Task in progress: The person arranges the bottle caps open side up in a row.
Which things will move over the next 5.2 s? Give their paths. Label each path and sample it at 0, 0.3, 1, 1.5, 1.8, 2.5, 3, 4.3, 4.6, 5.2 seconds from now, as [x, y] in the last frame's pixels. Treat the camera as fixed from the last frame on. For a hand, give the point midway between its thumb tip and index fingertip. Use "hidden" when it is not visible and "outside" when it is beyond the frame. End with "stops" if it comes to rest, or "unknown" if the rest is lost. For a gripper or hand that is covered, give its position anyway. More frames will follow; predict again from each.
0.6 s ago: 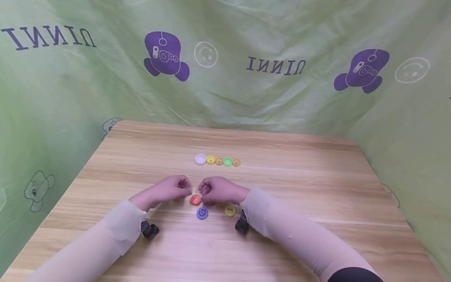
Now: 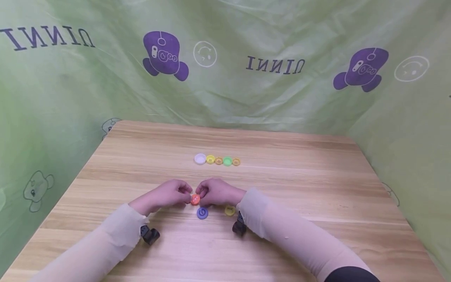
red bottle cap: [195, 200] [196, 199] [197, 196] [197, 186] [204, 180] [212, 161] [223, 157] [245, 158] stops
left hand: [191, 199] [192, 199] [194, 199] [198, 190] [200, 182] [210, 161] [218, 155] [244, 154] [246, 154] [246, 157]
right hand: [198, 203] [197, 203] [197, 201] [199, 186] [204, 178] [216, 161] [227, 156] [248, 158] stops

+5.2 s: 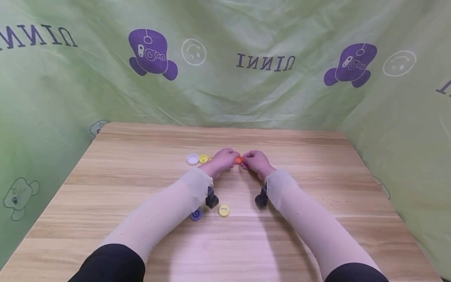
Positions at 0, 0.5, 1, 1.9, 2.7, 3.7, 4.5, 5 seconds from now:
orange bottle cap: [214, 201] [214, 201] [214, 201] [214, 201] [214, 201] [212, 196] [216, 179] [222, 173]
left hand: [238, 156] [219, 160] [229, 167] [209, 191] [207, 203] [210, 200] [213, 177] [219, 171]
right hand: [242, 160] [242, 160] [242, 160] [228, 186] [220, 200] [214, 201] [220, 180] [226, 172]

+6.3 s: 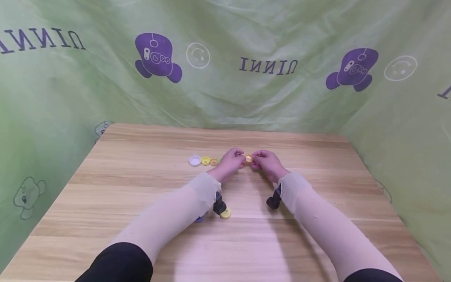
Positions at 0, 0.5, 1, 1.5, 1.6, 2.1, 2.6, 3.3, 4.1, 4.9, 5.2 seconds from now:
blue bottle cap: [199, 219] [199, 219] [199, 219] [199, 219] [199, 219] [199, 219] [199, 219] [200, 216] [204, 207] [209, 181] [212, 173]
left hand: [245, 156] [249, 158] [249, 161] [241, 162] [238, 163] [219, 173] [199, 189] [195, 216] [199, 207] [204, 182] [207, 172]
right hand: [252, 158] [254, 160] [253, 161] [253, 162] [253, 162] [254, 162] [237, 175] [204, 219] [205, 211] [212, 182] [215, 174]

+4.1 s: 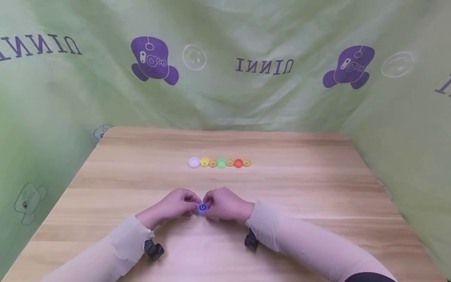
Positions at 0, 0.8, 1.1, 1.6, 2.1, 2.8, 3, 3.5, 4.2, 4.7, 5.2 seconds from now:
blue bottle cap: [202, 208] [207, 182] [210, 174] [216, 170] [223, 165] [229, 163] [232, 163] [240, 160] [248, 157] [251, 159] [256, 159]
left hand: [198, 209] [203, 183] [206, 174] [212, 168] [218, 163] [225, 159] [227, 158] [235, 156] [246, 155] [252, 157] [254, 156]
right hand: [204, 212] [210, 183] [214, 175] [220, 170] [226, 165] [234, 161] [237, 163] [244, 159] [252, 156] [255, 157] [260, 158]

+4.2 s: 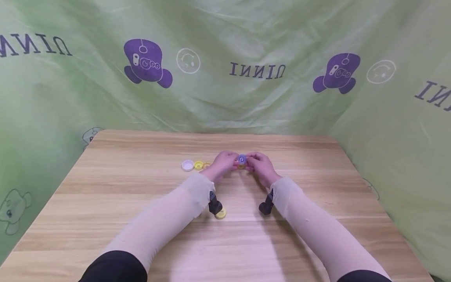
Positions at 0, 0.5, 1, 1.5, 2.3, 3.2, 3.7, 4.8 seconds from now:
blue bottle cap: [242, 160] [246, 161] [250, 161] stops
left hand: [240, 157] [246, 160] [248, 159] [248, 159] [242, 159] [230, 167] [216, 184] [213, 213]
right hand: [246, 158] [249, 160] [254, 160] [254, 163] [252, 165] [255, 164] [243, 176] [228, 212]

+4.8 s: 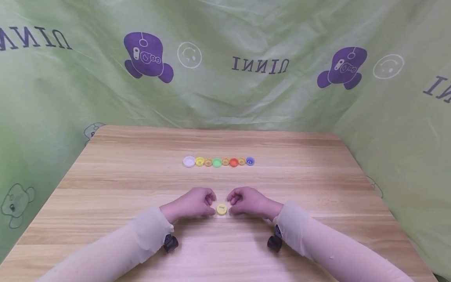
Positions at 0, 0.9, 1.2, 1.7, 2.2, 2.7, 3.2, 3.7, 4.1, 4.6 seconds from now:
yellow bottle cap: [222, 209] [223, 202] [223, 193] [224, 184] [228, 179] [237, 167] [246, 158] [252, 156] [257, 152] [263, 156]
left hand: [214, 210] [218, 206] [221, 195] [222, 184] [225, 176] [233, 165] [244, 158] [250, 155] [254, 150] [261, 153]
right hand: [229, 209] [226, 207] [226, 198] [226, 188] [232, 177] [241, 166] [251, 158] [256, 156] [261, 152] [267, 156]

